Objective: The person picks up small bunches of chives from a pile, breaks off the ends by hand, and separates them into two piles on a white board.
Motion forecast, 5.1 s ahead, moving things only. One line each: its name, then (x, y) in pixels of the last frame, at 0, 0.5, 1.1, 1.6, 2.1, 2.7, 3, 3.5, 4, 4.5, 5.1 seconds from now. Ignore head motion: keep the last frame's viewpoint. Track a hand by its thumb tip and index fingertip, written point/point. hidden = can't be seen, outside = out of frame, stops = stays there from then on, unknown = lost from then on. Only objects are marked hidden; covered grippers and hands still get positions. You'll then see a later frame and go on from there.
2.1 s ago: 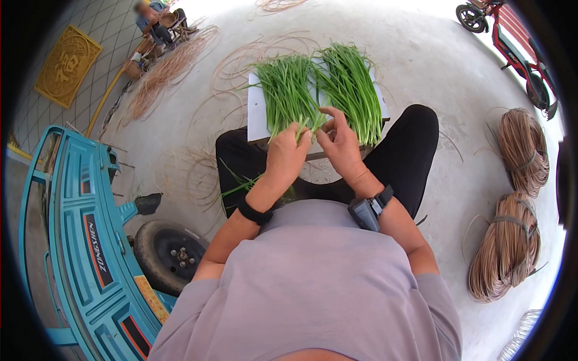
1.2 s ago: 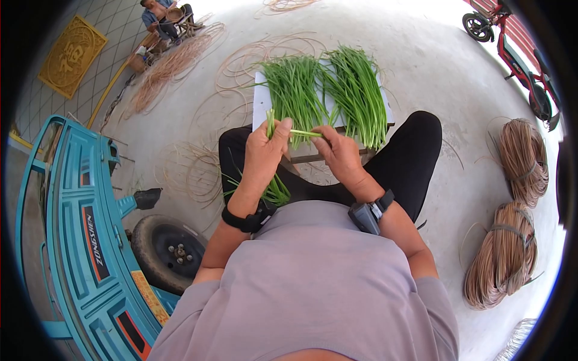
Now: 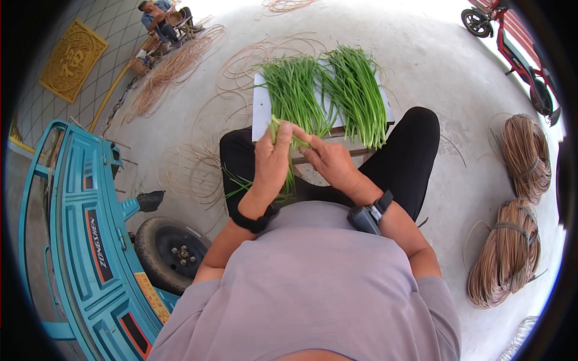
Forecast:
small bunch of green chives: (278, 162) (192, 165) (271, 168) (286, 161) (293, 160) (280, 153) (280, 159) (280, 159) (280, 156) (283, 158) (285, 159)
left hand: (287, 124)/(298, 132) (124, 149)/(153, 140) (315, 143)/(310, 137) (343, 139)/(333, 135) (350, 142)/(342, 138) (320, 118)/(314, 115) (326, 131)/(318, 129) (326, 130)/(318, 131) (324, 121)/(316, 112) (324, 119)/(325, 117) (329, 123)/(331, 119)
right hand: (304, 152)/(309, 148) (325, 134)/(318, 143) (322, 132)/(318, 144) (312, 156)/(309, 154) (306, 171)/(302, 167) (312, 147)/(312, 146) (325, 131)/(332, 116) (324, 132)/(322, 123) (319, 137)/(318, 133) (316, 141)/(316, 127) (315, 144)/(318, 135)

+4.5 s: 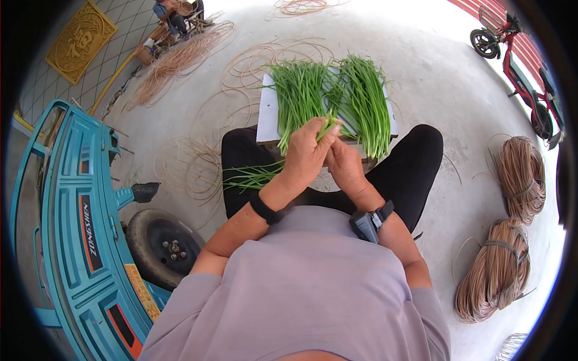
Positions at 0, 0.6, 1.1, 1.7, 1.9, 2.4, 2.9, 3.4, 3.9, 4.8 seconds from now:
small bunch of green chives: (291, 161) (292, 162) (290, 147) (145, 171) (254, 156) (267, 179) (266, 179) (252, 172) (266, 178) (123, 202)
left hand: (335, 126)/(335, 124) (340, 130)/(341, 127) (286, 98)/(306, 107) (134, 133)/(137, 118) (276, 126)/(273, 123) (312, 150)/(311, 138) (316, 151)/(317, 137) (285, 122)/(289, 121) (293, 127)/(304, 127) (65, 264)/(93, 228)
right hand: (322, 147)/(323, 133) (321, 149)/(324, 141) (325, 143)/(328, 141) (332, 158)/(340, 148) (327, 155)/(334, 154) (332, 141)/(335, 135) (328, 142)/(323, 136) (315, 155)/(316, 155) (311, 159)/(318, 159) (336, 140)/(340, 143)

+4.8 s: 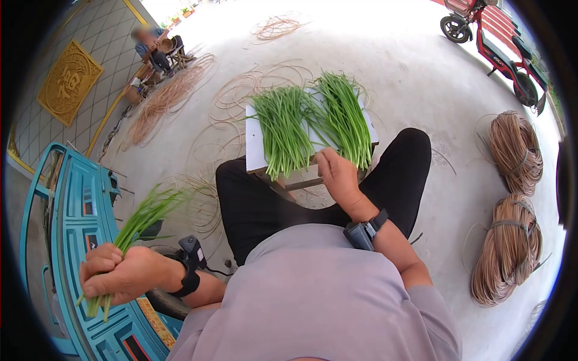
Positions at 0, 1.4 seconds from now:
small bunch of green chives: (131, 235) (257, 206)
left hand: (84, 287)/(107, 258) (299, 172)/(301, 164)
right hand: (317, 158)/(321, 161) (311, 179)/(315, 174)

